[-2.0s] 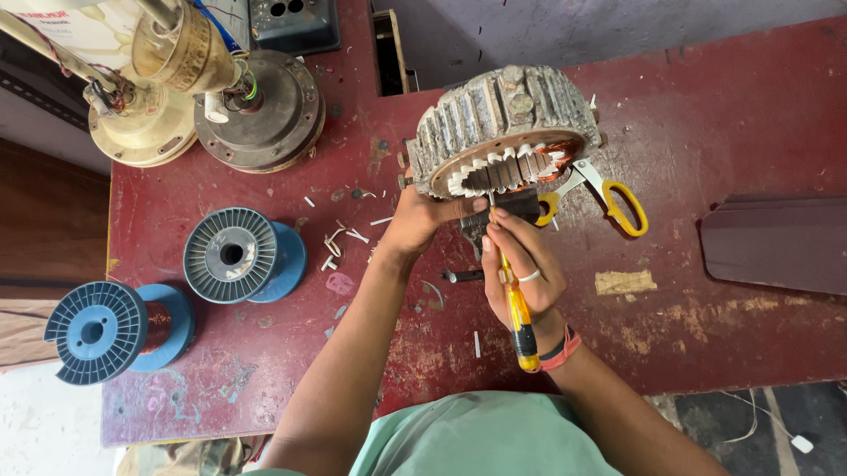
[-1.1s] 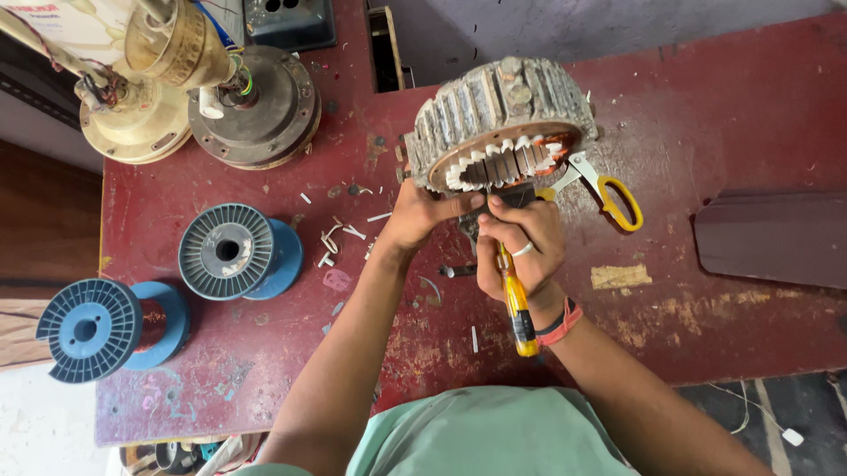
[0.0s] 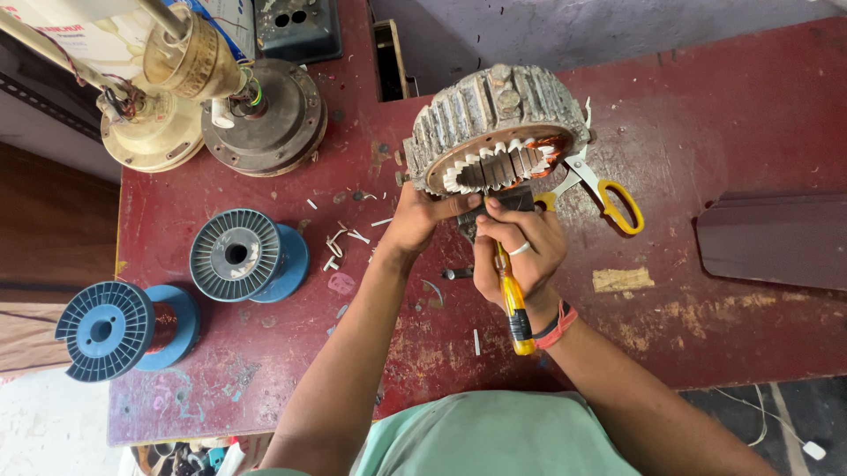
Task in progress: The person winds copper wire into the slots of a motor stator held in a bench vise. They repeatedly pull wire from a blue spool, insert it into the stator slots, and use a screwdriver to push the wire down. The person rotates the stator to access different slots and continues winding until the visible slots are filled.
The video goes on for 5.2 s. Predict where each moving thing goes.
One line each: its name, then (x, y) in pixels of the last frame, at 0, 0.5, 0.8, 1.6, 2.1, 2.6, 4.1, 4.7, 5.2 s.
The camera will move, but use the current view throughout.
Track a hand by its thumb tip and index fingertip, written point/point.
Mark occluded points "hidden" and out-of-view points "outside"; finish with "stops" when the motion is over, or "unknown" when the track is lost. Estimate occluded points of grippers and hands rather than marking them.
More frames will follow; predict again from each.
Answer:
yellow-handled screwdriver: (510, 280) (545, 328) (644, 285) (602, 274) stops
strand of copper wire: hidden hidden hidden (520, 233) (505, 280) (534, 219) (501, 151) (503, 155) (510, 192)
left hand: (474, 202)/(470, 165) (474, 204)/(471, 165) (463, 226)/(425, 170) (483, 386)/(481, 344) (506, 256)/(520, 228) (513, 229)/(512, 212) (452, 92)/(483, 105) (450, 95)/(473, 109) (443, 104)/(472, 109)
right hand: (487, 227)/(485, 226) (516, 273)/(515, 273) (607, 269)/(621, 255) (524, 272)/(520, 285) (496, 313)/(502, 315) (551, 229)/(553, 213) (506, 176)/(506, 154) (506, 173)/(510, 158) (505, 209)/(517, 194)

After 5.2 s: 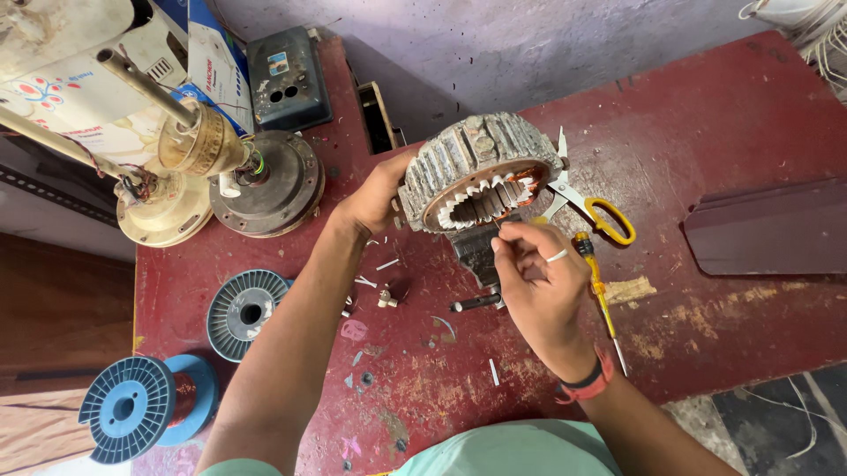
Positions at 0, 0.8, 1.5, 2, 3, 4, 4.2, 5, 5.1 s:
strand of copper wire: (499, 227) (504, 241) (485, 235) (481, 231) (498, 239) (495, 224) (498, 224) (501, 233) (501, 232)
right hand: (497, 243)/(505, 228) (506, 250)/(512, 241) (489, 247)/(490, 232) (488, 242)/(486, 230) (506, 253)/(504, 238) (504, 234)/(500, 220) (507, 234)/(501, 222) (505, 244)/(503, 229) (507, 247)/(504, 233)

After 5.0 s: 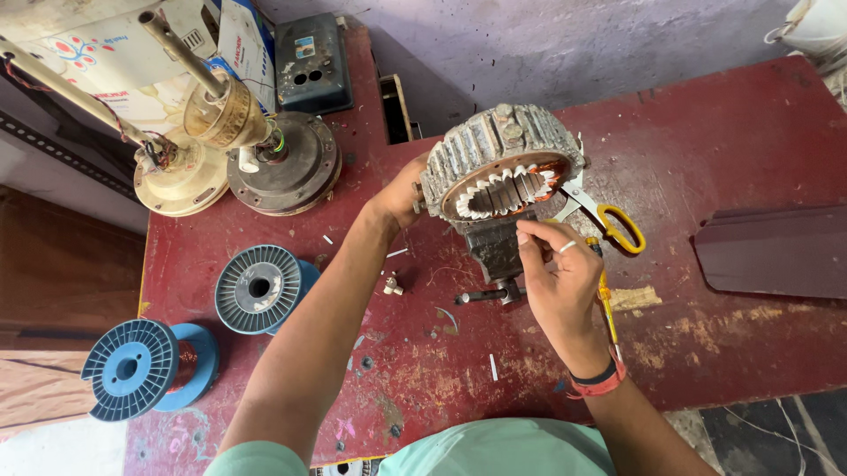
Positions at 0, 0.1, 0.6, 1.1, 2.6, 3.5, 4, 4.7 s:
strand of copper wire: (517, 223) (517, 222) hidden hidden (524, 244) (518, 234) (523, 260) (520, 240)
left hand: (453, 157)/(471, 152) (453, 158)/(471, 152) (422, 216)/(444, 149) (498, 229)/(488, 188) stops
right hand: (521, 234)/(520, 220) (522, 238)/(521, 224) (566, 204)/(607, 130) (513, 214)/(503, 171) (524, 263)/(522, 262) (519, 242)/(519, 250) (506, 331)/(509, 341) (519, 268)/(515, 262)

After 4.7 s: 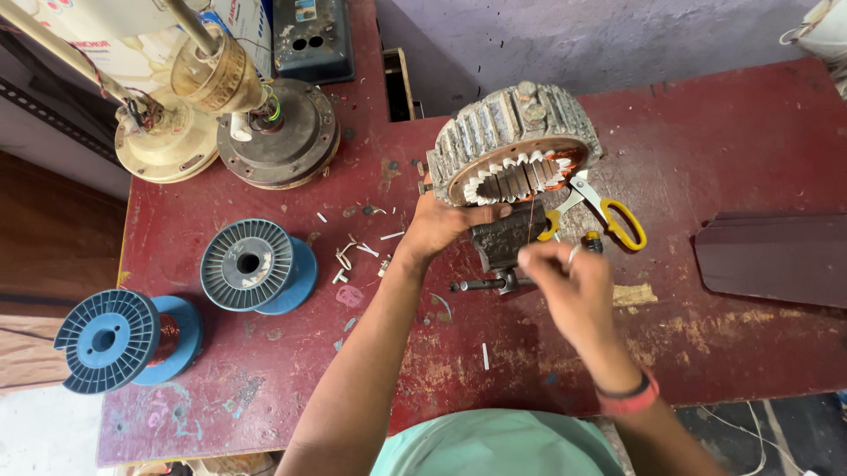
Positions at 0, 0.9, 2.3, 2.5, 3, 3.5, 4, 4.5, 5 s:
blue wire spool with grey ribbed top: (258, 266) (255, 268) (355, 357) (311, 288) (253, 334) (111, 311) (225, 292) (239, 278) (236, 285)
strand of copper wire: (529, 231) (488, 303) (427, 319) (458, 288) hidden hidden hidden (530, 218) (529, 216)
left hand: (505, 216)/(499, 181) (295, 291)/(250, 247) (282, 352)/(332, 279) (282, 299)/(262, 235) (185, 301)/(208, 235) (128, 281)/(136, 248) (234, 281)/(206, 252) (285, 286)/(230, 243) (361, 252)/(348, 233)
right hand: (527, 260)/(523, 254) (486, 342)/(485, 338) (445, 340)/(437, 334) (488, 321)/(474, 301) (695, 303)/(649, 305) (787, 372)/(778, 382) (619, 389)/(609, 355) (524, 230)/(536, 212) (522, 221)/(530, 217)

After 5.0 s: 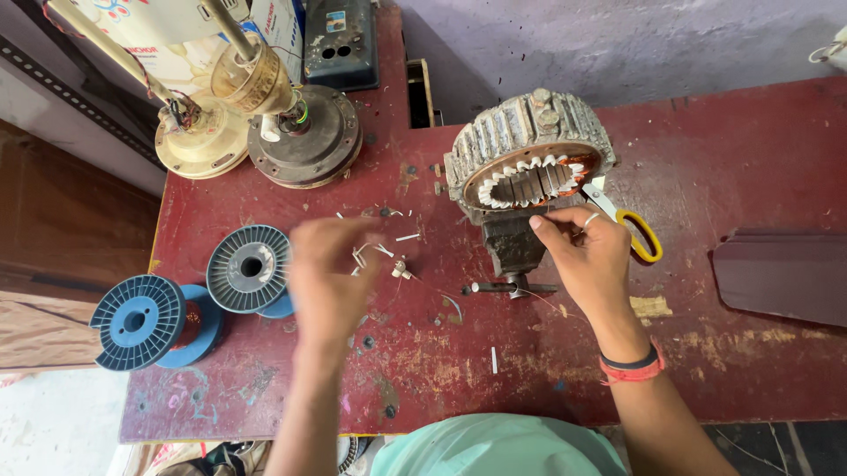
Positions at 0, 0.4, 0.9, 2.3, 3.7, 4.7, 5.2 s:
strand of copper wire: (544, 216) (547, 252) (573, 242) (537, 199) (540, 210) (540, 212) (545, 228)
left hand: (377, 242)/(366, 223) (534, 255)/(560, 220) (539, 249)/(548, 228) (441, 213)/(443, 206) (475, 96)/(511, 124) (478, 102)/(514, 120) (474, 118)/(500, 113)
right hand: (536, 221)/(545, 217) (544, 266)/(549, 263) (592, 255)/(596, 241) (555, 226)/(546, 198) (541, 223)/(550, 213) (541, 224)/(548, 211) (545, 240)/(554, 225)

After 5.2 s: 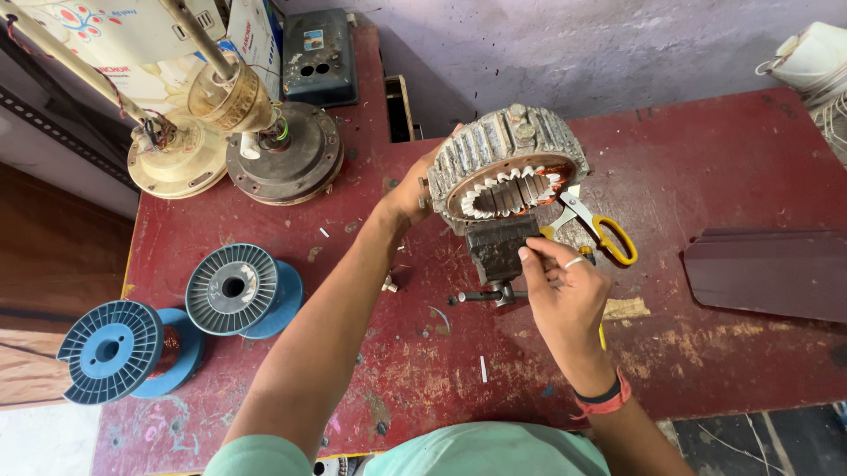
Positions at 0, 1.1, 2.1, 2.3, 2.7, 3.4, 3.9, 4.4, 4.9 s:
strand of copper wire: (524, 242) (517, 257) (521, 259) (525, 260) (531, 280) (568, 243) (532, 254) (529, 246) hidden
left hand: (452, 139)/(476, 134) (469, 235)/(451, 183) (490, 240)/(474, 169) (501, 238)/(493, 196) stops
right hand: (524, 254)/(532, 240) (518, 269)/(522, 254) (521, 271)/(526, 253) (526, 268)/(530, 252) (536, 293)/(540, 281) (575, 254)/(582, 238) (554, 324)/(547, 322) (635, 333)/(640, 325) (516, 222)/(519, 163)

